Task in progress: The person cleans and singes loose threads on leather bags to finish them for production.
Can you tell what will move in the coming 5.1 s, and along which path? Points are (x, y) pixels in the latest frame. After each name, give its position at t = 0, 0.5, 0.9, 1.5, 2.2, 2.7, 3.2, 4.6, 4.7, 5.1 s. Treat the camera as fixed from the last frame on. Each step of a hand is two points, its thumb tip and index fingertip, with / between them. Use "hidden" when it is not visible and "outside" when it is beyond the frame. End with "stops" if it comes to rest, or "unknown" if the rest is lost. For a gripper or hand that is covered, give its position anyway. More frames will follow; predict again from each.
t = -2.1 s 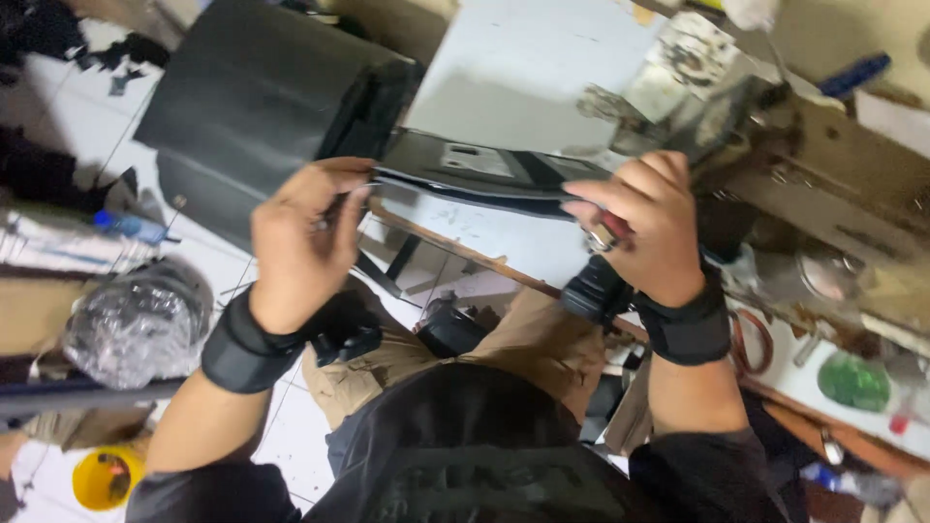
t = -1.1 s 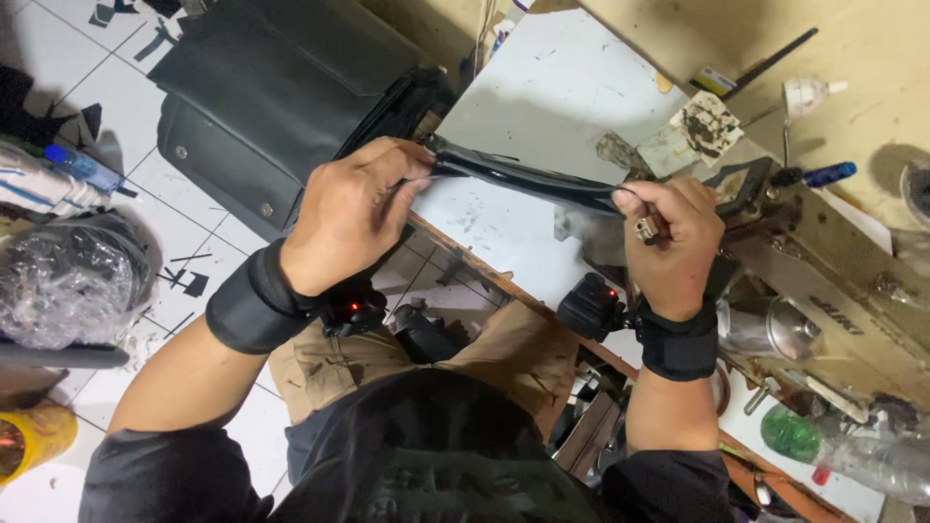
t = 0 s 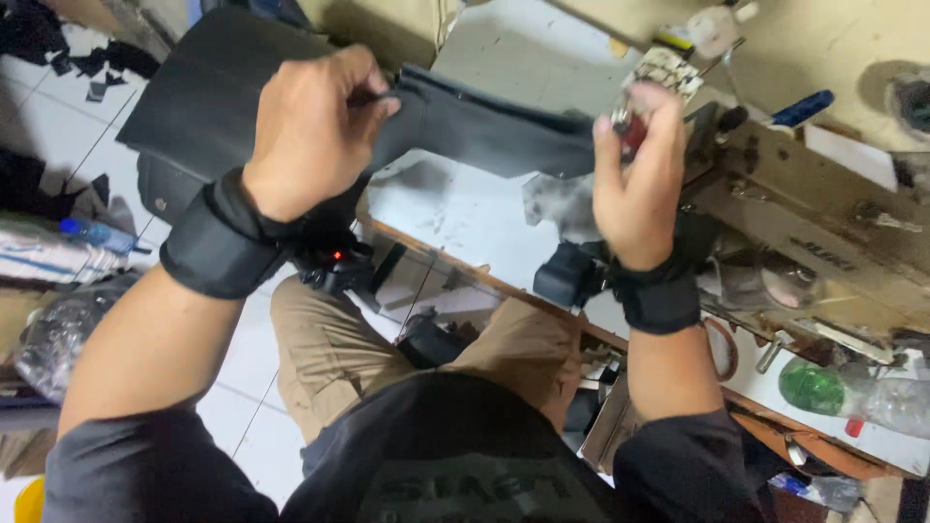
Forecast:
black leather organizer bag with clear pockets: (487, 128) (472, 153) (459, 177) (456, 173) (462, 174) (457, 175) (456, 170) (462, 230) stops
red lighter: (628, 123) (595, 167) (584, 239) (577, 245) (595, 201) (598, 182) (594, 151) (589, 274) (577, 276) (577, 278)
left hand: (389, 104)/(372, 101) (378, 151)/(357, 145) (351, 208)/(345, 197) (350, 203)/(337, 197) (363, 183)/(348, 173) (356, 176)/(340, 165) (353, 160)/(363, 135) (377, 200)/(371, 201) (380, 175)/(361, 167) (374, 167)/(368, 158)
right hand: (601, 122)/(624, 99) (586, 150)/(585, 145) (574, 198)/(570, 188) (566, 206)/(562, 193) (574, 167)/(578, 170) (574, 149)/(582, 159) (566, 128)/(575, 141) (558, 259)/(558, 250) (553, 266)/(570, 236) (552, 271)/(590, 230)

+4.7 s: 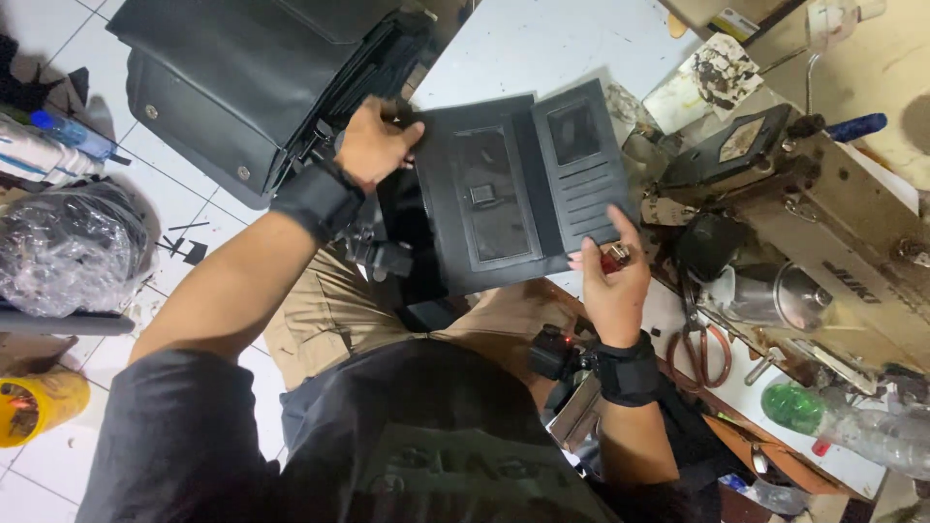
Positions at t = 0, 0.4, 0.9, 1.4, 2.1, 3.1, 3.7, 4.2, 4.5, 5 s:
black leather organizer bag with clear pockets: (497, 196) (499, 195) (522, 146) (508, 198) (497, 206) (492, 176) (476, 179) (476, 145) (475, 146) (499, 139)
red lighter: (612, 257) (613, 259) (635, 233) (633, 245) (626, 252) (618, 259) (619, 257) (631, 228) (642, 226) (658, 264)
left hand: (421, 128)/(401, 118) (416, 118)/(411, 109) (404, 160)/(399, 138) (407, 203)/(400, 180) (394, 212)/(376, 196) (389, 151)/(372, 133) (376, 158)/(358, 142) (348, 131)/(347, 113) (322, 132)/(331, 118) (389, 134)/(388, 122)
right hand: (589, 243)/(610, 216) (586, 249)/(632, 212) (603, 224)/(618, 215) (608, 235)/(626, 215) (603, 236)/(610, 233) (594, 243)/(605, 232) (586, 241)/(599, 235) (594, 216)/(607, 219) (601, 217)/(617, 204) (629, 271)/(654, 252)

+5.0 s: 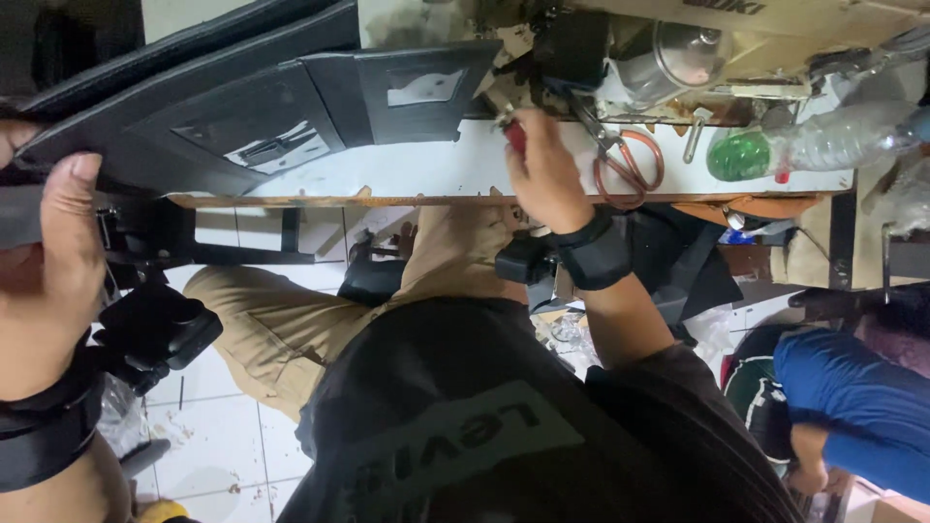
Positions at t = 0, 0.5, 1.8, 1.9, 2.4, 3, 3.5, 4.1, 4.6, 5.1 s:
black leather organizer bag with clear pockets: (240, 109) (270, 99) (271, 198) (269, 194) (276, 192) (273, 170) (281, 150) (275, 148) (259, 139) (262, 122)
red lighter: (513, 134) (507, 147) (487, 173) stops
left hand: (82, 197)/(79, 180) (92, 182)/(79, 144) (149, 195)/(131, 178) (147, 194)/(118, 179) (138, 190)/(95, 182) (116, 197)/(113, 142) (108, 178)/(111, 107) (101, 126)/(58, 63) (69, 90)/(9, 38) (68, 65)/(26, 37)
right hand: (510, 148)/(522, 112) (501, 158)/(512, 129) (532, 148)/(531, 121) (533, 147)/(531, 124) (530, 150)/(529, 127) (527, 146)/(527, 134) (527, 149)/(524, 131) (526, 152)/(530, 132) (521, 149)/(522, 126) (519, 142)/(519, 118)

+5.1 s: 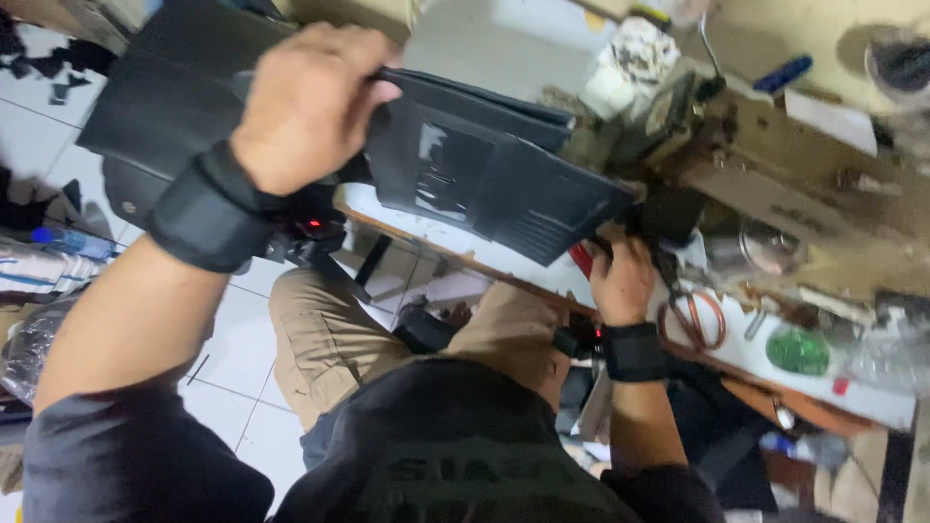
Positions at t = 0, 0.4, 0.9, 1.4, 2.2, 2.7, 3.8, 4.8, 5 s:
black leather organizer bag with clear pockets: (465, 167) (387, 162) (369, 181) (409, 195) (418, 175) (415, 186) (416, 162) stops
small white cloth: hidden hidden (555, 167) (555, 167) (555, 167) (555, 167) (555, 259) (590, 253) (603, 267)
left hand: (385, 96)/(379, 76) (322, 122)/(317, 120) (307, 103)/(304, 95) (383, 135)/(380, 115) (487, 247)/(496, 222) (479, 264)/(488, 241) (529, 264)/(543, 248) (601, 269)/(610, 253) (618, 274)/(628, 258)
right hand: (601, 253)/(607, 235) (628, 274)/(639, 267) (650, 284)/(663, 269) (663, 285)/(683, 262) (669, 272)/(684, 255) (567, 222)/(559, 198) (555, 244)/(578, 208) (613, 267)/(621, 259) (624, 294)/(647, 272)

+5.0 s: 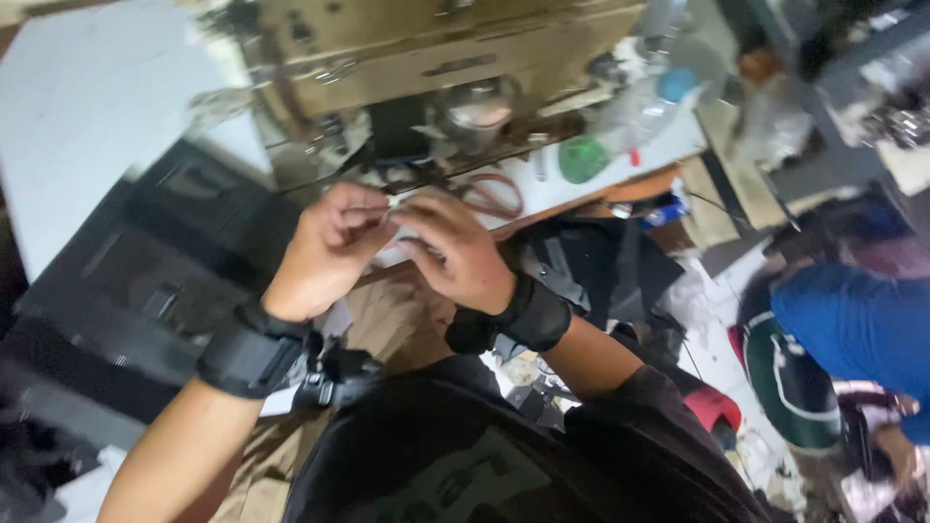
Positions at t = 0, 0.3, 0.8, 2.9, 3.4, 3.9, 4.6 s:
small white cloth: (392, 225) (416, 206) (719, 77) (817, 162) (703, 47) (661, 62) (586, 90)
clear plastic bottle with green liquid: (628, 122) (628, 122) (628, 122) (696, 133) (617, 102) (594, 121) (545, 160)
left hand: (395, 229)/(391, 208) (426, 225)/(428, 188) (341, 248)/(339, 217) unknown
right hand: (409, 244)/(401, 215) (440, 239)/(433, 208) (726, 93)/(730, 68) (795, 154)/(808, 153) (685, 82)/(701, 55) unknown

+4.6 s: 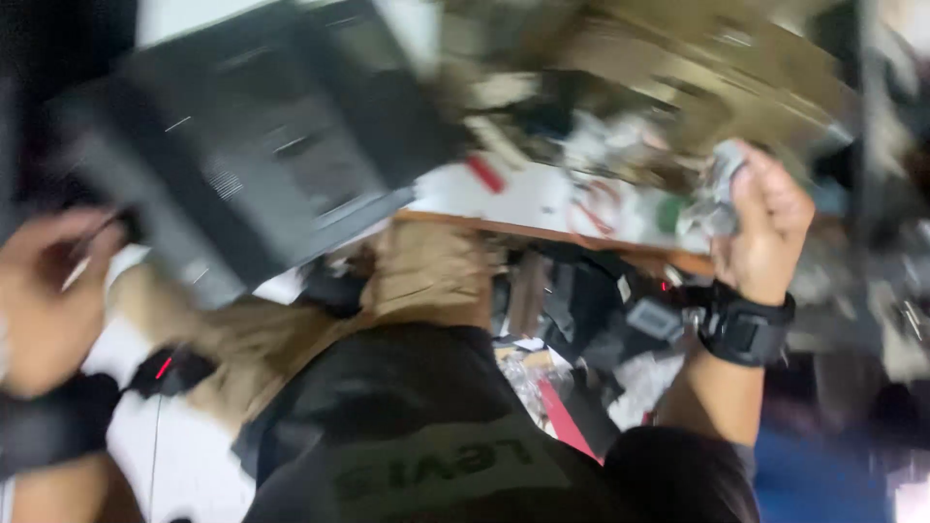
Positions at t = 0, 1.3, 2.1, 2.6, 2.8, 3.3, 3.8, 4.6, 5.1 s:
black leather organizer bag with clear pockets: (254, 145) (234, 203) stops
small white cloth: (725, 167) (240, 203) (228, 194) (241, 184) (260, 209) (241, 190) (246, 173) (223, 197) (179, 134)
clear plastic bottle with green liquid: (695, 211) (441, 272) stops
left hand: (104, 258)/(92, 248) (180, 286)/(143, 223) (182, 285)/(146, 223) (186, 284)/(151, 222) (183, 285)/(148, 222) (180, 277)/(143, 219) (180, 278)/(146, 219) (179, 286)/(144, 224) (182, 286)/(147, 226)
right hand: (724, 177)/(721, 153) (259, 207)/(240, 205) (245, 209)/(249, 200) (254, 197)/(262, 198) (257, 205)/(271, 205) (265, 190)/(253, 184) (284, 183)/(265, 170) (253, 218)/(253, 209) (198, 142)/(208, 141)

